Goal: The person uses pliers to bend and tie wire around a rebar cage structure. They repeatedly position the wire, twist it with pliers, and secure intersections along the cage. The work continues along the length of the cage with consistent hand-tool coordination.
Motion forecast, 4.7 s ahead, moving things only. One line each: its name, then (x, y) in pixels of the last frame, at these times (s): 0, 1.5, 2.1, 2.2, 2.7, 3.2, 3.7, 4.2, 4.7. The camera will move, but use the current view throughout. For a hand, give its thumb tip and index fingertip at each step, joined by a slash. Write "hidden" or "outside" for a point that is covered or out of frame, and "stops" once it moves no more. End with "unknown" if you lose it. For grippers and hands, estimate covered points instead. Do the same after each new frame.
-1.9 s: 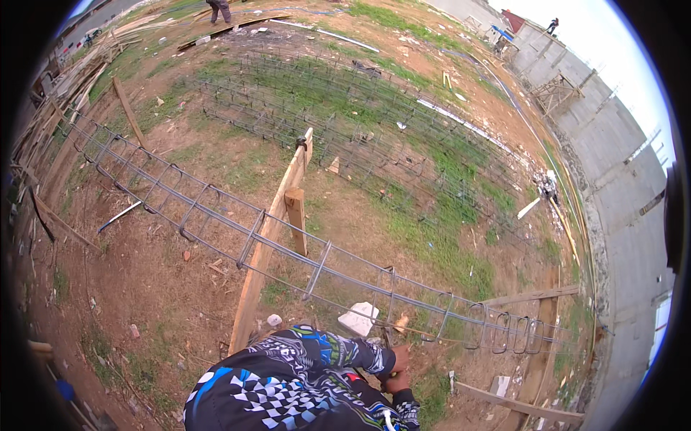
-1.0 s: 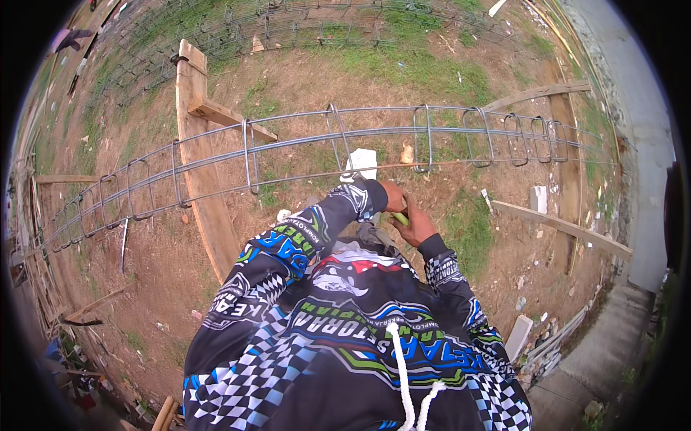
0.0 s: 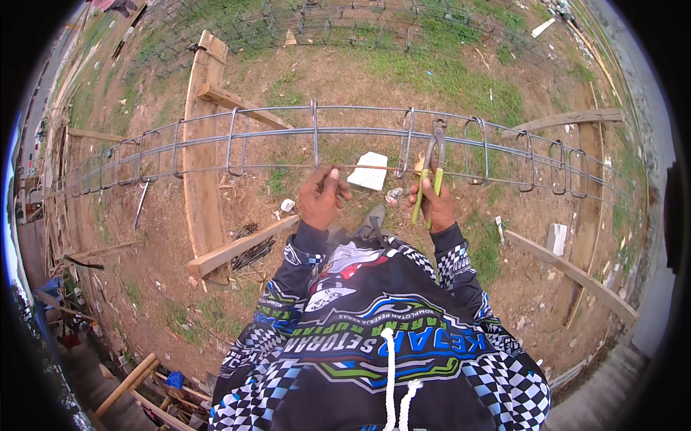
pliers with yellow-green handles: (433, 167) (470, 153) stops
thin tie wire: (343, 179) (387, 134) (397, 124) (397, 121) (403, 123) (405, 123) (404, 122) stops
left hand: (333, 172)/(339, 168) (370, 112)/(378, 116) (398, 103)/(384, 113) (396, 106)/(382, 115) (401, 117)/(397, 120) (400, 120)/(394, 126) (406, 114)/(401, 123) (404, 115)/(394, 121) (396, 113)/(389, 122)
right hand: (420, 184)/(425, 162) (411, 151)/(401, 153) (408, 157)/(409, 163) (406, 141)/(408, 150) (401, 140)/(402, 144) (399, 141)/(407, 138) (405, 139)/(407, 139) (402, 136)/(402, 133) (401, 138)/(406, 141)

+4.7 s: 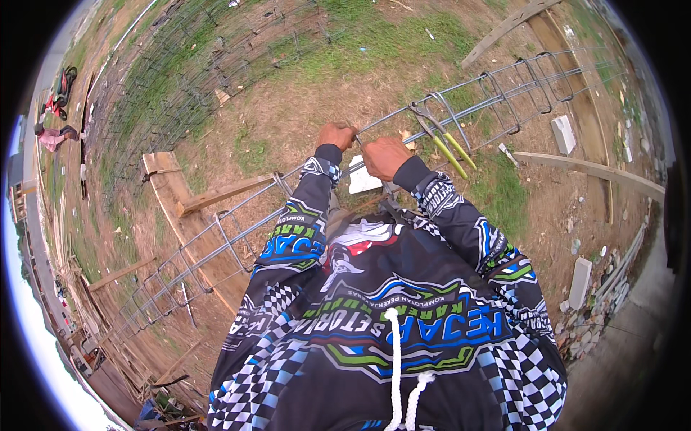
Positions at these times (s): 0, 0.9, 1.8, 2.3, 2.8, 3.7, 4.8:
pliers with yellow-green handles: (442, 138) (442, 138) (442, 138) (442, 138) (442, 138) (442, 138) (375, 75)
thin tie wire: (358, 137) (358, 134) (366, 140) (367, 130) (348, 118) (372, 129) (359, 122)
left hand: (353, 129)/(351, 140) (350, 132)/(348, 141) (360, 131)/(355, 139) (360, 130)/(357, 139) (370, 132)/(364, 136) (363, 122)/(361, 139) (375, 127)/(337, 118)
right hand: (370, 159)/(376, 157) (374, 139)/(372, 130) (373, 149)/(370, 148) (378, 131)/(383, 130) (333, 108)/(335, 103) (389, 136)/(393, 135) (399, 52)/(369, 70)

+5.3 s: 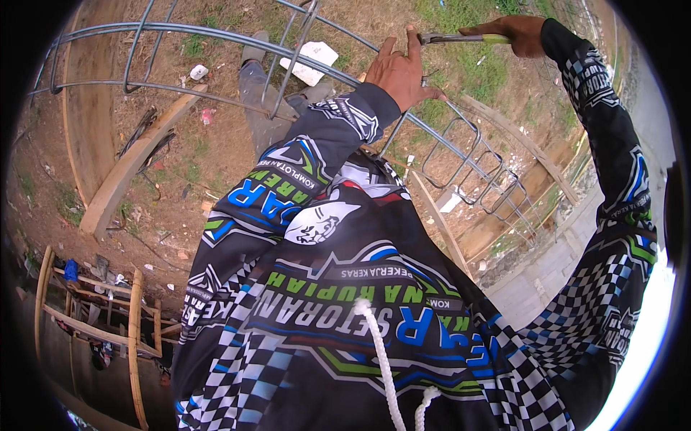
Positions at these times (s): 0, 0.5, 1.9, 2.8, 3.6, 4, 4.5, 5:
pliers with yellow-green handles: (473, 39) (464, 64) (463, 75) (482, 80) (485, 69) (509, 83) (513, 93) (528, 94)
thin tie wire: (422, 56) (424, 77) (434, 78) hidden hidden hidden hidden hidden
left hand: (441, 97)/(405, 28) (441, 102)/(417, 40) (443, 99)/(427, 79) (477, 73)/(458, 69) (479, 77)/(464, 68) (486, 101)/(468, 87) (470, 99)/(468, 94) (475, 92)/(465, 80)
right hand: (519, 43)/(465, 29) (507, 61)/(462, 59) (514, 77)/(470, 65) (502, 90)/(478, 72) (502, 85)/(503, 69) (517, 105)/(500, 69) (535, 58)/(524, 64) (527, 51)/(514, 40)

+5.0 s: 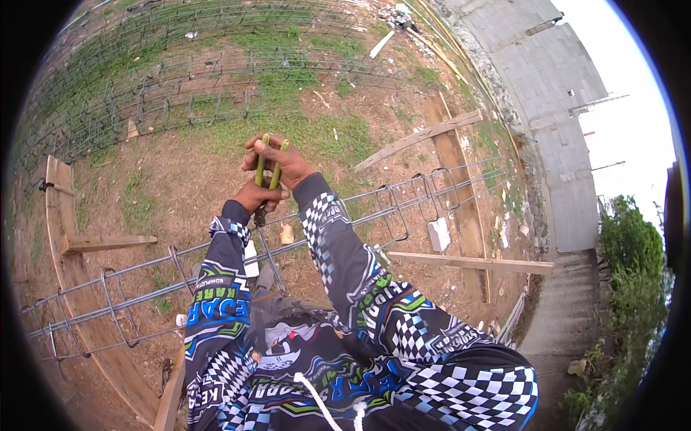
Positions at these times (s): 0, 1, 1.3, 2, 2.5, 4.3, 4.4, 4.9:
pliers with yellow-green handles: (266, 176) (262, 175) (269, 159) (262, 179) (270, 176) (326, 249) (328, 245) (332, 253)
thin tie wire: hidden hidden hidden hidden hidden (267, 249) (272, 253) (230, 267)
left hand: (287, 194)/(278, 195) (274, 192)/(270, 189) (274, 186)/(261, 181) (283, 199)/(279, 192) (291, 194)/(283, 180) (269, 244)/(269, 243) (272, 248)/(273, 248) (204, 257)/(215, 247)
right hand: (256, 145)/(252, 147) (243, 143)/(246, 151) (249, 141)/(256, 150) (245, 155)/(250, 153) (261, 139)/(265, 142) (326, 263)/(334, 241) (319, 263)/(322, 247) (253, 266)/(248, 278)

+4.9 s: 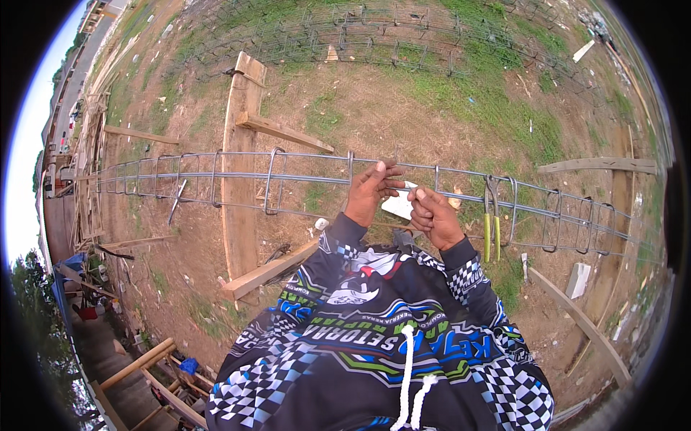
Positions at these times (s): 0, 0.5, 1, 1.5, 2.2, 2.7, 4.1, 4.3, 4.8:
thin tie wire: (399, 183) (337, 182) (329, 187) (332, 157) (355, 160) (355, 159) (363, 160) (364, 161) (366, 183)
left hand: (381, 164)/(393, 162) (325, 162)/(331, 174) (319, 165)/(327, 167) (320, 141)/(321, 142) (344, 148)/(347, 146) (357, 151)/(356, 149) (366, 149)/(360, 148) stops
right hand: (420, 191)/(410, 199) (352, 201)/(348, 206) (340, 206)/(343, 204) (342, 173)/(343, 173) (358, 171)/(363, 172) (351, 166)/(350, 177) (360, 174)/(366, 168) (361, 174)/(368, 174) (353, 227)/(365, 218)

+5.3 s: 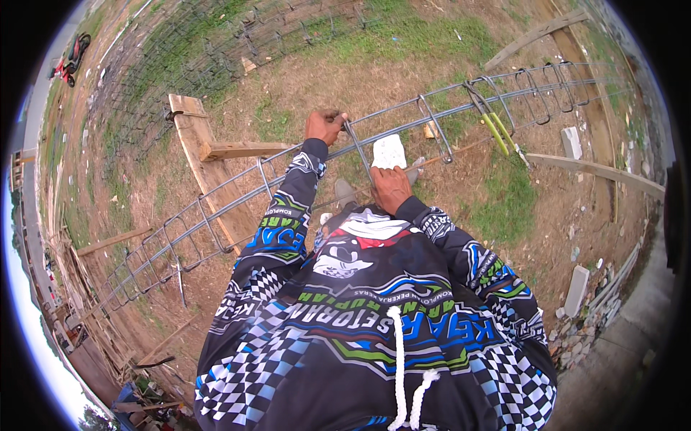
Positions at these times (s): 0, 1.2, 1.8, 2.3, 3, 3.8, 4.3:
thin tie wire: (358, 144) (358, 124) (353, 122) (360, 125) (347, 121) (344, 114) (353, 116)
left hand: (343, 115)/(337, 118) (352, 126)/(343, 119) (346, 123)/(342, 118) (347, 123)/(345, 121) (355, 131)/(350, 113) (351, 124)/(316, 101) (352, 125)/(342, 109)
right hand: (375, 190)/(376, 178) (367, 125)/(371, 123) (362, 119)/(361, 118) (372, 136)/(374, 124) (352, 122)/(356, 120) (343, 105)/(337, 105) (364, 118)/(360, 104)

